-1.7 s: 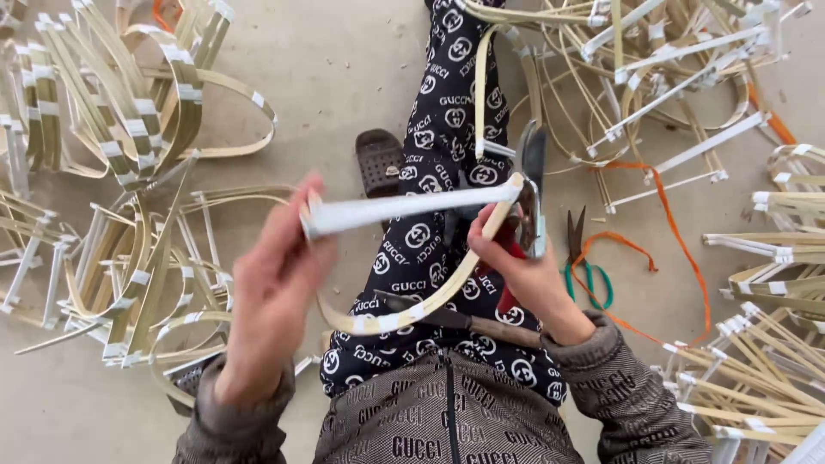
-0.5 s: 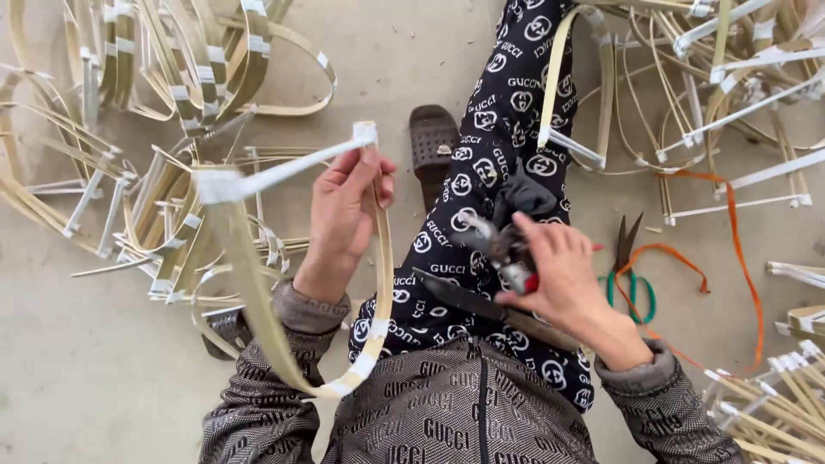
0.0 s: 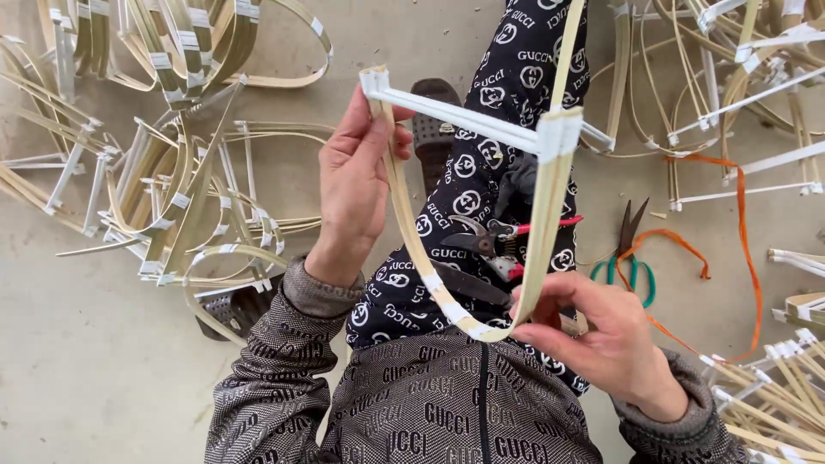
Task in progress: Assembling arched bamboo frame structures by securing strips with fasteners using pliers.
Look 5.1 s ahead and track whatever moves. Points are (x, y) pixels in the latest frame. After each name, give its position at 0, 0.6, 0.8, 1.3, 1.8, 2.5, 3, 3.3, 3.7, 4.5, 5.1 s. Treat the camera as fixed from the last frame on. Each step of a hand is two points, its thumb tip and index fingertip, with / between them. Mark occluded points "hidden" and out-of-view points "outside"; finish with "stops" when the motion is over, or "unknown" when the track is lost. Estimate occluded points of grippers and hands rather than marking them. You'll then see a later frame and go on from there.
arched bamboo frame with white crossbar: (474, 206) (539, 276) (549, 304) (553, 326) (551, 311) (551, 315) (559, 322) (551, 318) (541, 310) (560, 294) (526, 230)
dark gray cloth: (518, 188) (515, 202) (536, 187) (453, 239) (465, 285) (432, 345) (441, 280) (430, 303) (453, 311) (487, 348) (479, 230)
left hand: (380, 119)/(376, 75) (446, 178)/(455, 129) (454, 189)/(474, 142) (467, 198)/(501, 155) (448, 188)/(479, 150) (440, 192)/(467, 151) (445, 199)/(470, 158) (445, 200)/(471, 159) (442, 202)/(467, 165) (433, 192)/(442, 143) (359, 430)/(410, 348)
right hand: (516, 340)/(521, 290) (514, 207)/(518, 162) (547, 188)/(547, 159) (482, 236)/(485, 217) (480, 310)/(475, 288) (461, 339)/(452, 323) (469, 276)/(461, 260) (463, 308)/(455, 293) (485, 310)/(465, 294) (504, 354)/(495, 344) (492, 238)/(489, 216)

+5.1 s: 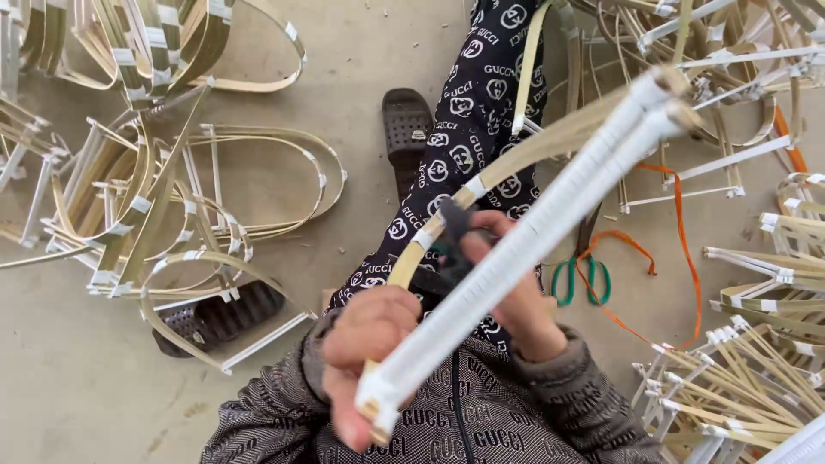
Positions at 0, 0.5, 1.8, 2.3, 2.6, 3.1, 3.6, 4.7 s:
arched bamboo frame with white crossbar: (516, 232) (497, 215) (449, 143) (488, 186) (477, 188) (486, 179) hidden hidden
arched bamboo frame with white crossbar: (273, 183) (273, 183) (273, 183) (273, 183) (273, 183) (273, 183) (266, 182) (387, 297)
dark gray cloth: (462, 232) (470, 215) (526, 201) (494, 206) (555, 171) (535, 178) (625, 123) (520, 189)
left hand: (356, 445)/(406, 355) (401, 396)/(393, 366) (432, 241)/(444, 211) (448, 242)/(457, 240) (440, 264)/(453, 260) (409, 262)/(429, 272) (312, 213)/(302, 195) (442, 209)/(461, 181)
right hand: (470, 240)/(466, 219) (476, 224)/(484, 204) (496, 198)/(510, 160) (463, 207)/(471, 190) (507, 162)/(508, 140) (533, 162)/(529, 154) (640, 96)/(634, 74) (438, 238)/(437, 231)

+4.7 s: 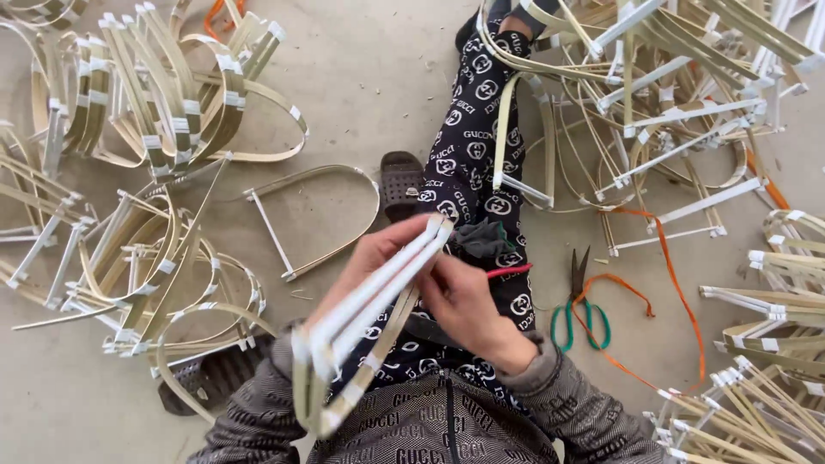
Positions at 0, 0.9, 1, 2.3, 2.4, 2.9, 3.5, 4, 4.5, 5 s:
arched bamboo frame with white crossbar: (367, 329) (402, 379) (403, 380) (399, 375) (399, 376) (289, 269) (461, 171) (424, 214) (463, 234) (479, 231)
red-handled pruning shears: (496, 281) (490, 273) (504, 274) (544, 274) (638, 250) (436, 285) (464, 283) stops
dark gray cloth: (481, 241) (481, 241) (481, 241) (481, 241) (481, 241) (481, 241) (481, 241) (485, 208) (416, 267) (436, 254)
left hand: (415, 247)/(432, 222) (435, 295)/(455, 276) (435, 295)/(455, 277) (432, 280)/(446, 262) (434, 281)/(449, 264) (294, 175)/(304, 161) (388, 243)/(383, 208) (382, 269)/(400, 252) (401, 280)/(418, 272) (401, 270)/(425, 256)
right hand: (422, 275)/(422, 269) (499, 296)/(496, 254) (505, 294)/(505, 256) (531, 282)/(543, 230) (558, 268)/(577, 216) (452, 316)/(452, 239) (512, 258)/(497, 223) (480, 217)/(487, 191) (428, 286)/(424, 259) (445, 270)/(439, 242)

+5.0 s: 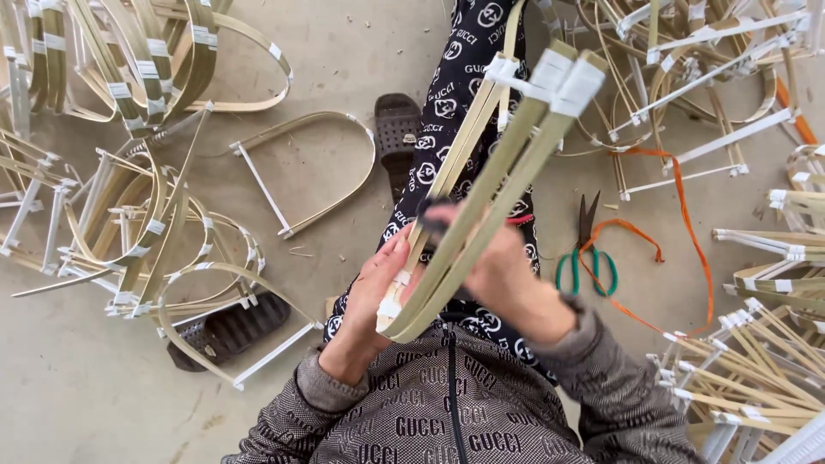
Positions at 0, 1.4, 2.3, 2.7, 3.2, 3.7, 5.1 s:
arched bamboo frame with white crossbar: (483, 193) (477, 206) (514, 210) (439, 129) (443, 149) (444, 140) (458, 169)
dark gray cloth: (436, 222) (419, 255) (508, 165) (539, 192) (469, 146) (435, 220) (472, 194)
left hand: (398, 236)/(424, 220) (392, 238)/(418, 223) (383, 235)/(400, 207) (362, 254)/(367, 210) (387, 235)/(399, 215) (358, 233)/(375, 218) (382, 269)/(398, 259)
right hand: (446, 236)/(438, 206) (423, 265)/(420, 240) (495, 157)/(504, 141) (533, 182)/(539, 166) (460, 153)/(468, 136) (431, 229)/(426, 214) (445, 187)/(437, 169)

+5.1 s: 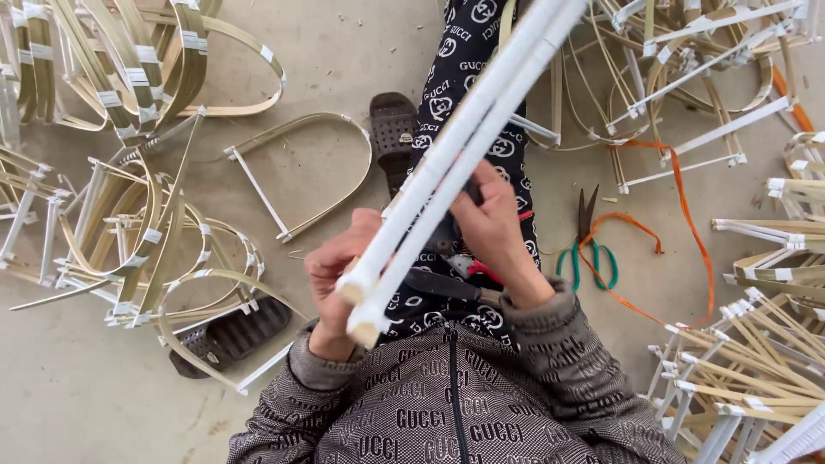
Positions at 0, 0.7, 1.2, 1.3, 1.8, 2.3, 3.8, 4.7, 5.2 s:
arched bamboo frame with white crossbar: (451, 168) (490, 190) (375, 144) (421, 129) hidden hidden hidden hidden hidden
arched bamboo frame with white crossbar: (300, 173) (300, 173) (300, 173) (300, 173) (300, 173) (334, 163) (367, 312) (474, 239) (389, 321)
red-handled pruning shears: (470, 251) (470, 251) (470, 251) (470, 251) (470, 251) (470, 251) (451, 245) (520, 192) (489, 216)
dark gray cloth: (467, 193) (432, 201) (491, 200) (529, 178) (614, 139) (484, 175) stops
left hand: (378, 268)/(394, 257) (392, 288)/(412, 276) (317, 213)/(352, 201) (328, 203)/(356, 194) (312, 213)/(327, 217) (297, 237)/(313, 240) (383, 206)/(394, 183) (389, 298)/(394, 229) (434, 233)/(450, 217)
right hand: (441, 188)/(432, 170) (416, 202)/(416, 185) (477, 200)/(483, 169) (513, 179)/(520, 149) (580, 137)/(597, 97) (465, 186)/(460, 144) (477, 266)/(465, 217) (470, 222)/(472, 202) (470, 255)/(473, 205)

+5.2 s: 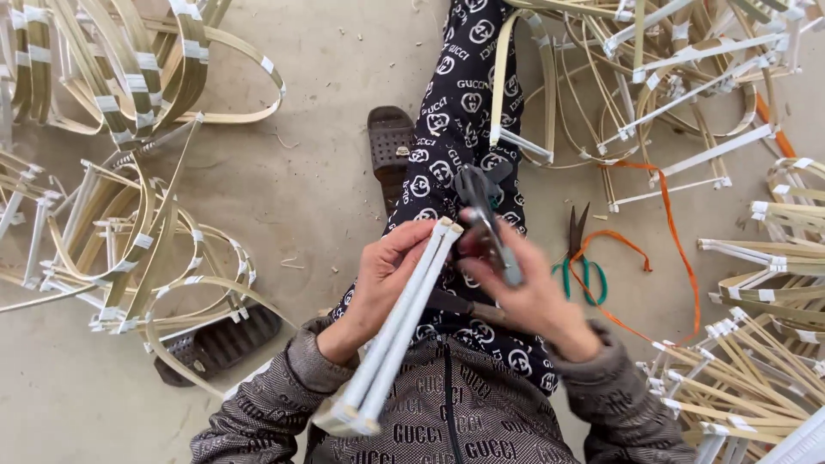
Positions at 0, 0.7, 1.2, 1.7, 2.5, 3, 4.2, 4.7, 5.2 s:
arched bamboo frame with white crossbar: (384, 335) (347, 270) (428, 264) (455, 296) (416, 207) (429, 202) (406, 212) hidden hidden
arched bamboo frame with white crossbar: hidden hidden hidden hidden hidden hidden hidden (67, 67) outside
red-handled pruning shears: (487, 229) (464, 262) stops
dark gray cloth: (490, 180) (490, 180) (467, 199) (387, 331) (483, 177) (428, 276) (419, 316) stops
left hand: (432, 244)/(448, 227) (337, 177)/(322, 130) (369, 184)/(370, 155) (375, 198)/(392, 178) (402, 204)/(377, 163) (405, 223)/(380, 188) (249, 240)/(230, 204) (144, 116)/(91, 108) (101, 238)/(95, 200)
right hand: (467, 266)/(471, 215) (458, 260)/(459, 199) (462, 203)/(468, 171) (408, 324)/(397, 313) (475, 178)/(493, 152) (422, 269)/(421, 248) (464, 239)/(454, 213) (713, 80)/(705, 65) (468, 201)/(455, 180)

